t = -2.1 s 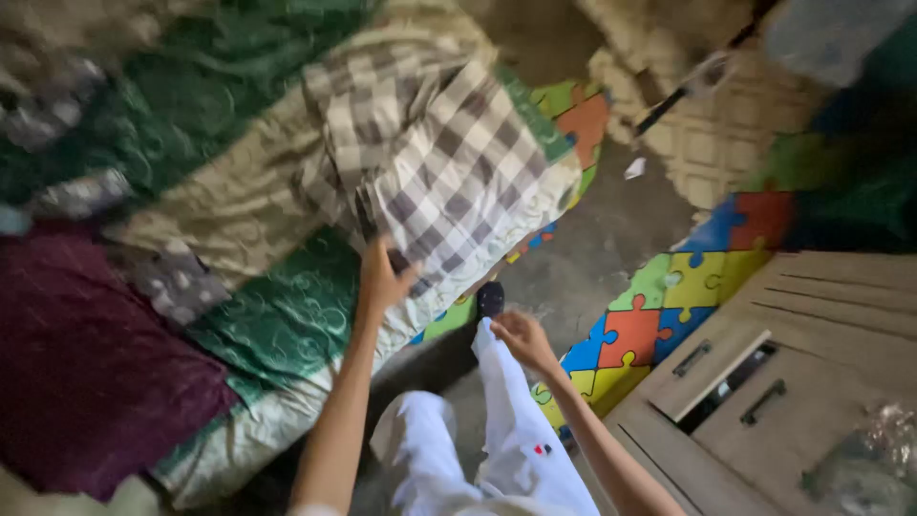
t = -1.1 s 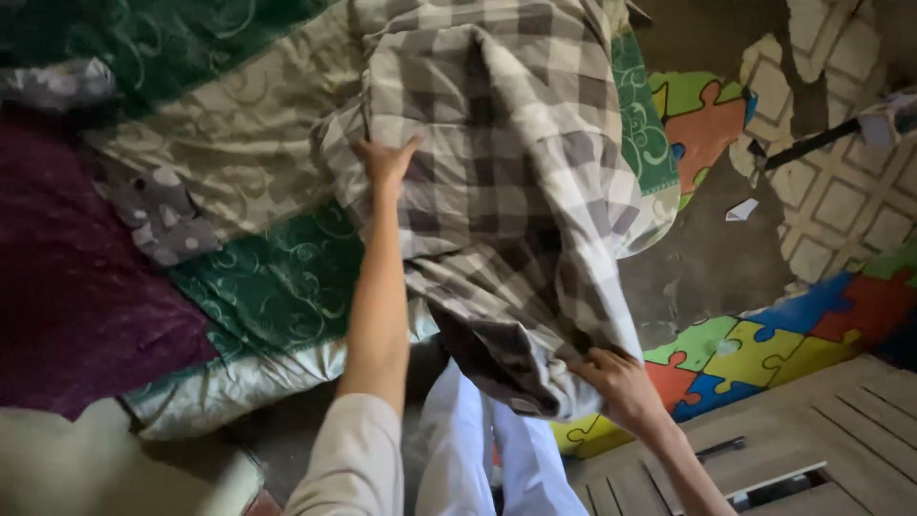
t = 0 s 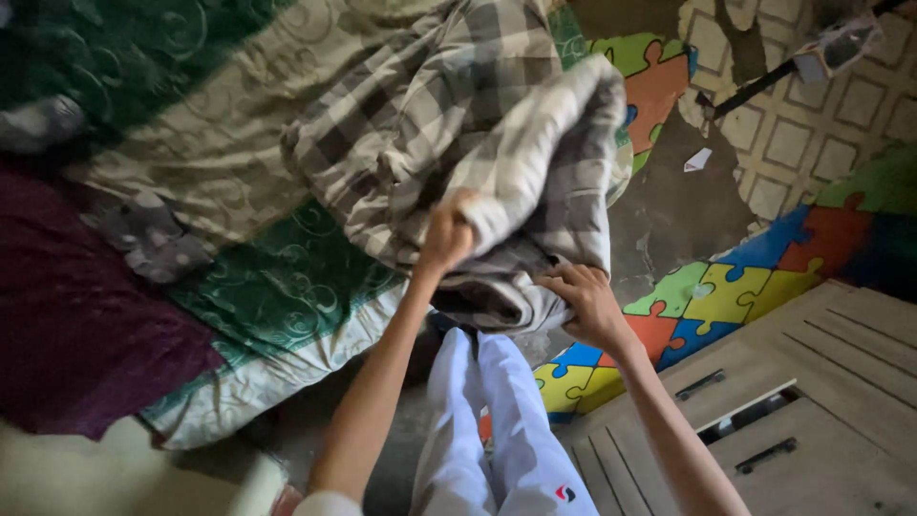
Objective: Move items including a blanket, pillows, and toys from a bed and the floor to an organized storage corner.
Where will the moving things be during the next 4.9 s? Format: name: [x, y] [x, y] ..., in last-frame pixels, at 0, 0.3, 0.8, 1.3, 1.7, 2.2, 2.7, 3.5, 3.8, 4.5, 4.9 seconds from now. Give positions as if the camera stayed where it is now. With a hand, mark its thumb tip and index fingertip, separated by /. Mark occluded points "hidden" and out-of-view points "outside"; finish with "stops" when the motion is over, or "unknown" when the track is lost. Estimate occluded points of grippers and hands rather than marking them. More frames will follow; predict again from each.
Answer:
gray and white checkered blanket: [473, 165] [487, 178] [715, 363] outside outside outside outside outside outside stops
left hand: [468, 215]/[487, 201] [519, 403]/[542, 325] unknown
right hand: [569, 318]/[536, 279] [560, 349]/[547, 308] [901, 362]/outside outside outside unknown

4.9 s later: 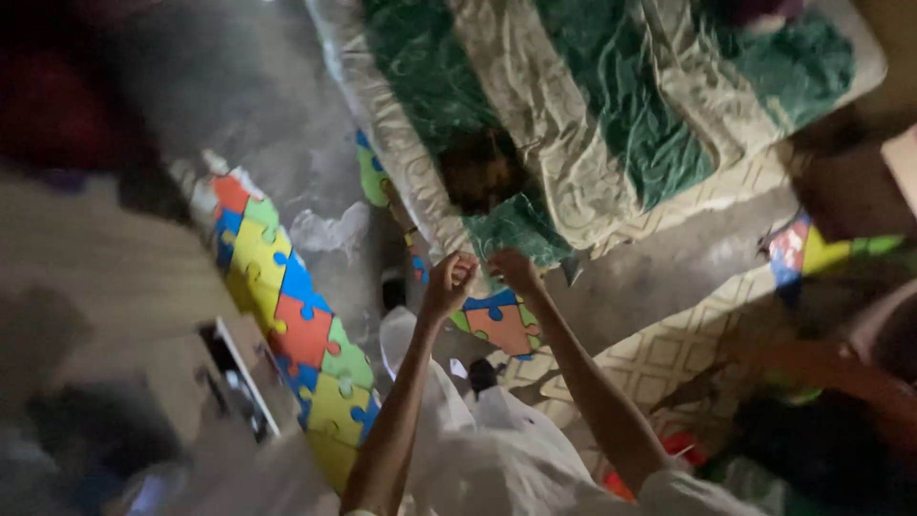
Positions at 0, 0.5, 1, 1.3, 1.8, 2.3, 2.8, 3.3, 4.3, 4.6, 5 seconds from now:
brown and orange plaid cloth: [481, 169] [487, 160] [451, 189] [503, 259] outside outside outside outside outside outside outside
left hand: [478, 266]/[474, 263] [432, 216]/[431, 218] [425, 185]/[416, 169] [490, 244]/[463, 243] outside outside outside outside outside outside outside
right hand: [493, 266]/[489, 259] [482, 195]/[514, 186] [456, 227]/[462, 231] [481, 317]/[498, 304] outside outside outside outside outside outside outside

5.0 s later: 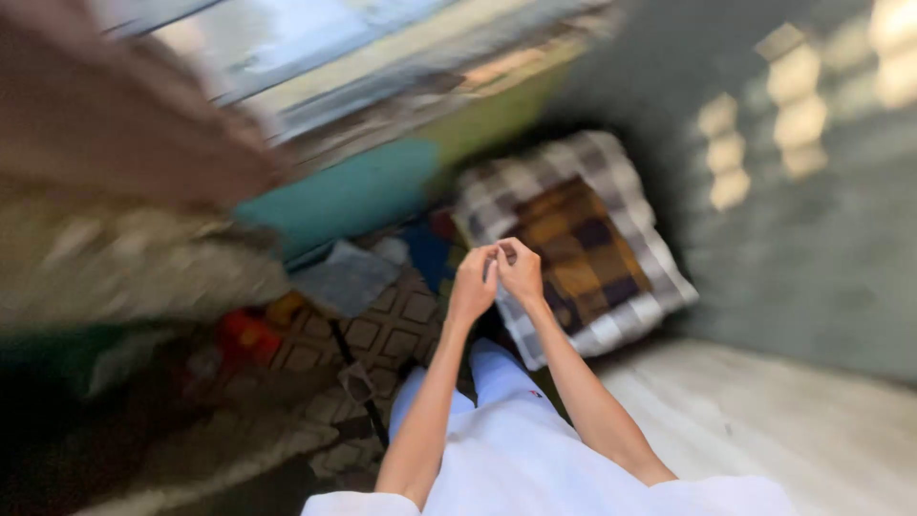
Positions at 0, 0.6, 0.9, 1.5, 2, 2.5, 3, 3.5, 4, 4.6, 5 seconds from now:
left hand: [497, 265]/[496, 251] outside outside outside outside outside outside outside outside outside outside
right hand: [496, 250]/[497, 247] [289, 482]/[289, 465] outside outside outside outside outside outside outside outside outside

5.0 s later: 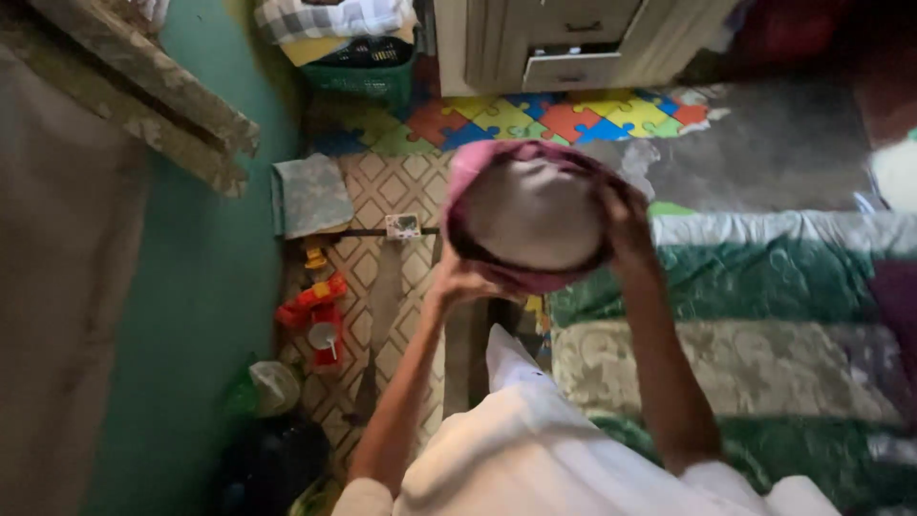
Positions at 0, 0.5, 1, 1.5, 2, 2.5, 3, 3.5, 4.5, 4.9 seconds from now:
maroon checked bolster pillow: [530, 215] [480, 131] [370, 15] outside outside [359, 46] [359, 46] [359, 46] hidden hidden
left hand: [491, 264]/[467, 207] [445, 125]/[445, 124] [321, 2]/outside outside outside outside outside [545, 22]/[563, 20] [836, 103]/[849, 109] outside
right hand: [606, 187]/[594, 187] [514, 34]/[512, 10] [433, 69]/[431, 52] outside outside outside outside [554, 46]/[572, 50] [834, 117]/[842, 132] outside

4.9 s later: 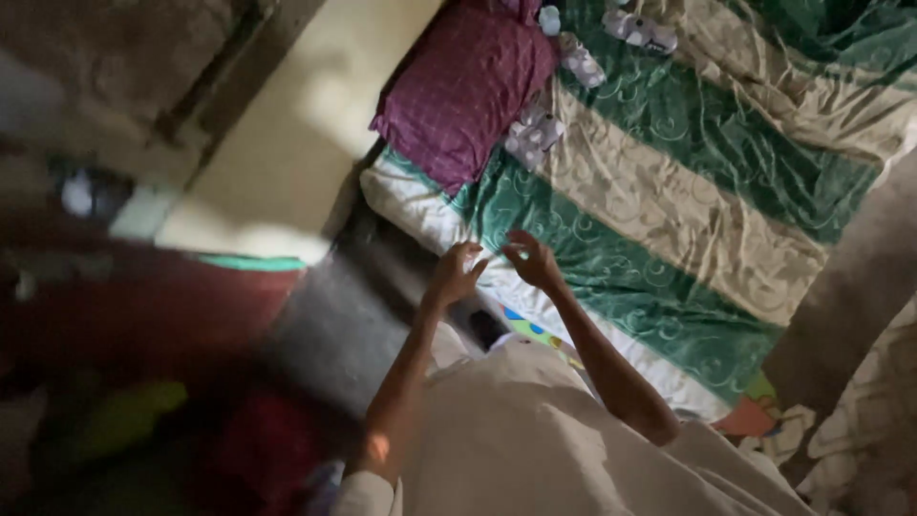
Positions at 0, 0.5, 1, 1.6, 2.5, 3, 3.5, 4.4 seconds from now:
maroon checked pillow: [461, 97] [461, 97] [438, 134] [438, 138] [424, 131] [459, 221] [523, 420] outside
small gray polka-dot pillow: [534, 136] [534, 136] [534, 136] [534, 136] [468, 209] [502, 303] [584, 481] outside
left hand: [487, 262]/[479, 248] [418, 178]/[416, 168] [400, 127]/[382, 113] [383, 163]/[392, 178] [379, 154]/[392, 164] [448, 205]/[453, 224] [551, 433]/[544, 404] outside
right hand: [506, 250]/[509, 239] [453, 196]/[453, 199] [471, 145]/[497, 156] [412, 193]/[416, 193] [459, 229]/[471, 229] [492, 324]/[488, 319] [546, 461]/[571, 477] outside

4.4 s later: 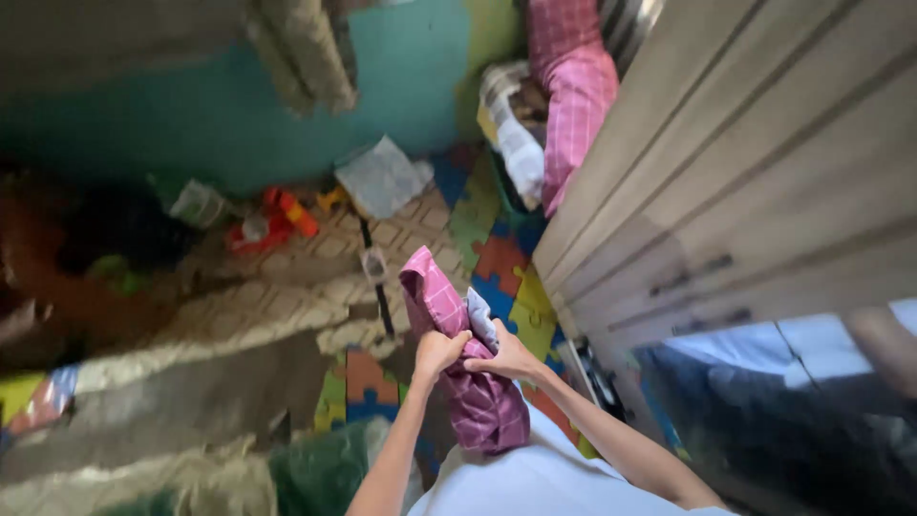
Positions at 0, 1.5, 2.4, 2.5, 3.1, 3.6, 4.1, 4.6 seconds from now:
maroon checked pillow: [461, 358] [571, 86] [553, 91] [574, 58] [573, 65] [573, 65] [573, 65] hidden
small gray polka-dot pillow: [483, 318] [616, 120] [630, 89] [658, 61] [636, 23] [621, 24] [621, 24] hidden
left hand: [467, 334]/[447, 350] [564, 51]/[550, 59] [509, 107]/[507, 118] [529, 79]/[531, 86] [541, 72]/[540, 81] [550, 83]/[550, 89] [530, 269]/[534, 268] [468, 514]/outside
right hand: [468, 366]/[484, 320] [609, 127]/[633, 130] [630, 78]/[638, 93] [661, 53]/[672, 70] [650, 18]/[668, 23] [559, 65]/[572, 62] [519, 299]/[526, 303] outside

